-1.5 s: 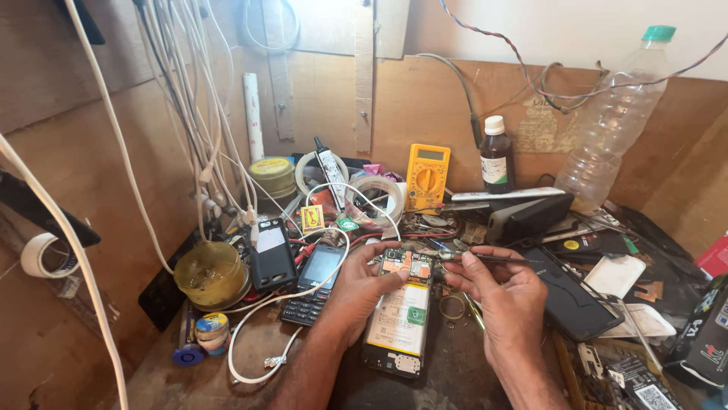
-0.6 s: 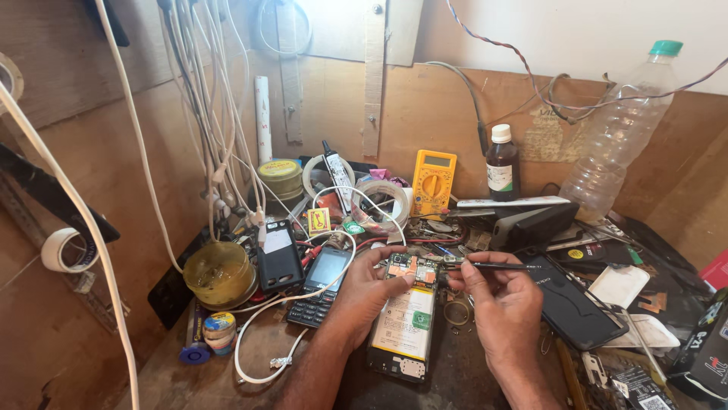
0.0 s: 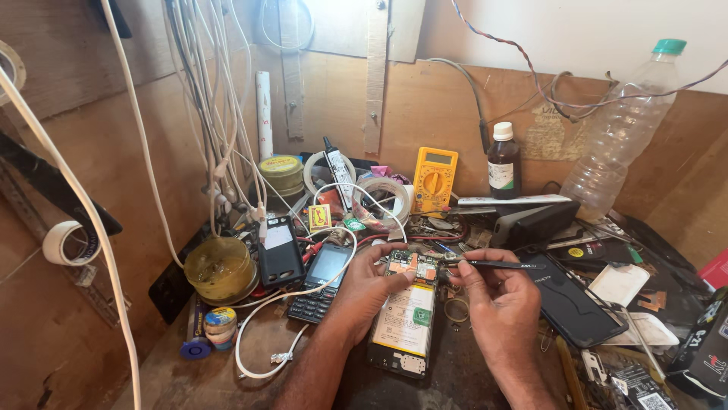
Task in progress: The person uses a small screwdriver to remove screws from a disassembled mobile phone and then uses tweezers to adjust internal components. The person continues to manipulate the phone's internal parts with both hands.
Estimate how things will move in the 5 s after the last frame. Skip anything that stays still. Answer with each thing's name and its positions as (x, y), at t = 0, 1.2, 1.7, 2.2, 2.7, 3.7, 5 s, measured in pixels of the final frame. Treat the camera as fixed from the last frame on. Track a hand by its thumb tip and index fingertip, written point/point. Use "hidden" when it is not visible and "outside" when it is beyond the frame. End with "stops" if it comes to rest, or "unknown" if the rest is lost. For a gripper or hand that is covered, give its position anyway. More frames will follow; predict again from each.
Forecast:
right hand: (463, 266)/(467, 258) (463, 264)/(464, 259) (471, 264)/(474, 256) (474, 264)/(473, 259) (479, 262)/(476, 257) (477, 258)/(482, 250) (464, 258)/(465, 252)

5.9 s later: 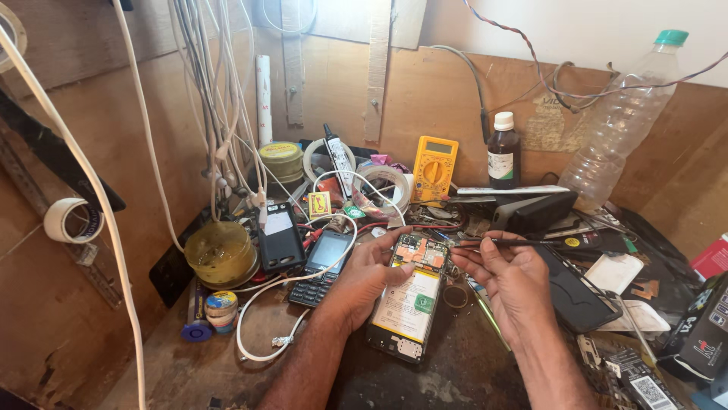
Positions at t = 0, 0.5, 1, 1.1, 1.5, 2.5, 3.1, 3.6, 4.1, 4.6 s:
black tweezers: (500, 243) (501, 245) (500, 246) (500, 247) (499, 247) (499, 250) (497, 249) (520, 248) (523, 280) hidden
right hand: (486, 238)/(481, 236) (488, 241)/(482, 239) (488, 242)/(481, 241) (487, 242)/(481, 241) (487, 242)/(481, 240) (486, 246)/(480, 245) (487, 243)/(482, 243) (513, 240)/(510, 238) (525, 295)/(540, 301) (513, 308)/(534, 312)

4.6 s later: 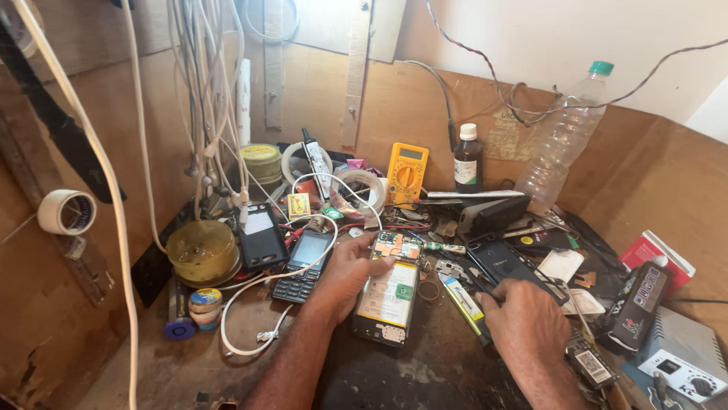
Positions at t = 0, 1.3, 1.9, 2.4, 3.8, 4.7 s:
opened smartphone with exposed battery: (389, 288) (388, 290) (392, 290) (394, 295) (377, 237) (373, 246)
small yellow-green screwdriver: (463, 311) (463, 311) (463, 311) (463, 311) (448, 266) (455, 275)
slim white, blue and yellow packet: (462, 298) (463, 298) (492, 263) hidden hidden hidden
left hand: (391, 266)/(397, 241) (395, 264)/(397, 240) (397, 264)/(398, 238) (402, 268)/(396, 241) (385, 245)/(380, 224) (378, 248)/(370, 226)
right hand: (479, 299)/(496, 302) (464, 296)/(481, 305) (511, 265)/(502, 261) (464, 247)/(450, 249) (441, 250)/(422, 263) (431, 263)/(436, 256)

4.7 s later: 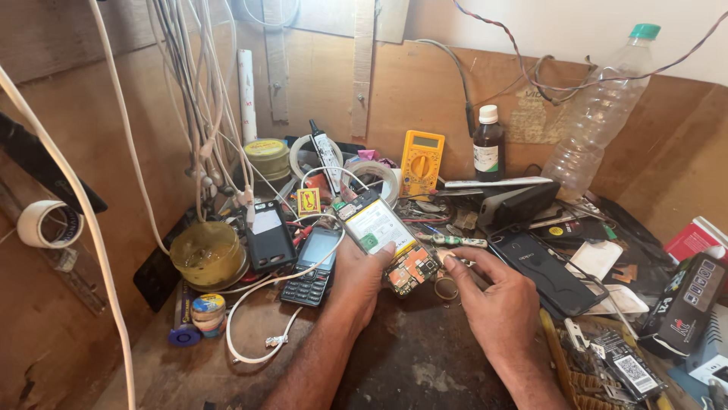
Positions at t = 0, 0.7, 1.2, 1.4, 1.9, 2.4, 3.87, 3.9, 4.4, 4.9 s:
small yellow-green screwdriver: (475, 273) (469, 274) (457, 279) (465, 278) (471, 277) (473, 278) (472, 310) (474, 309) (472, 276) (467, 277)

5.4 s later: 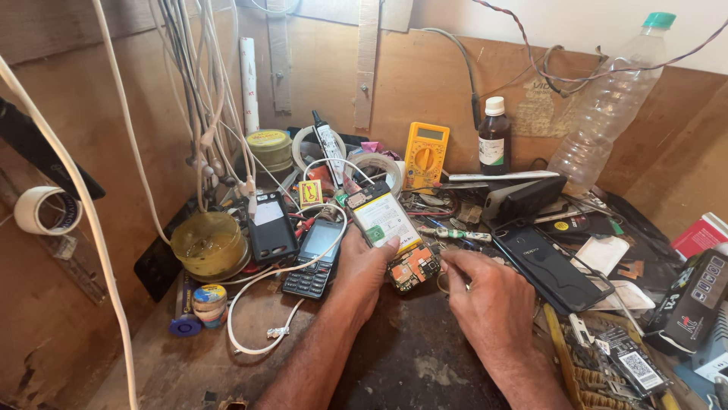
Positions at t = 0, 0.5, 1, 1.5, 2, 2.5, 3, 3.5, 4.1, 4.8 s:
opened smartphone with exposed battery: (392, 236) (394, 238) (394, 237) (391, 233) (403, 235) (394, 238) (396, 239) (405, 238) (408, 228) (415, 232)
small yellow-green screwdriver: (460, 274) (478, 309) (474, 274) (463, 287) (482, 271) (476, 270) (477, 271) (481, 268) (464, 279) (467, 279)
left hand: (398, 239)/(388, 217) (399, 241)/(394, 218) (397, 241)/(391, 220) (395, 236)/(393, 214) (399, 234)/(409, 216) (387, 218)/(402, 225) (388, 218)/(404, 226) (385, 212)/(404, 209) (372, 203)/(414, 206) (417, 230)/(411, 212)
right hand: (446, 263)/(447, 253) (448, 268)/(447, 262) (452, 263)/(453, 251) (457, 254)/(458, 243) (463, 253)/(466, 246) (460, 254)/(466, 248) (459, 254)/(465, 248) (451, 252)/(467, 236) (424, 273)/(447, 240) (428, 273)/(453, 240)

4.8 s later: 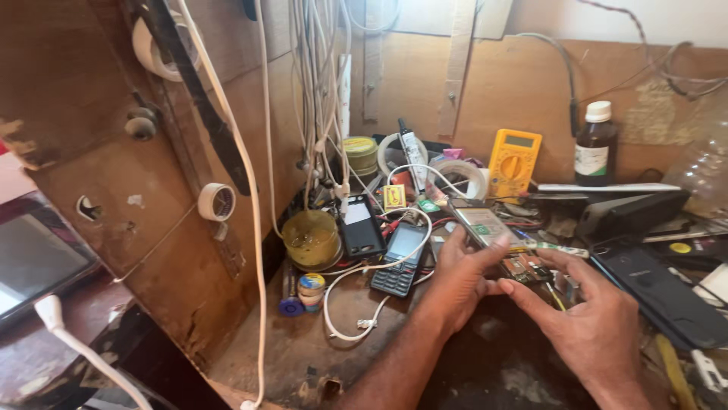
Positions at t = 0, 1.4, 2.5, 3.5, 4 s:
opened smartphone with exposed battery: (498, 241) (473, 238) (477, 243) stops
left hand: (501, 240)/(494, 221) (482, 255)/(475, 227) (487, 258)/(477, 224) (487, 252)/(478, 226) (483, 251)/(474, 225)
right hand: (512, 286)/(541, 254) (541, 271)/(545, 264) (534, 276)/(537, 264) (533, 280)/(536, 266) (533, 278)/(531, 267)

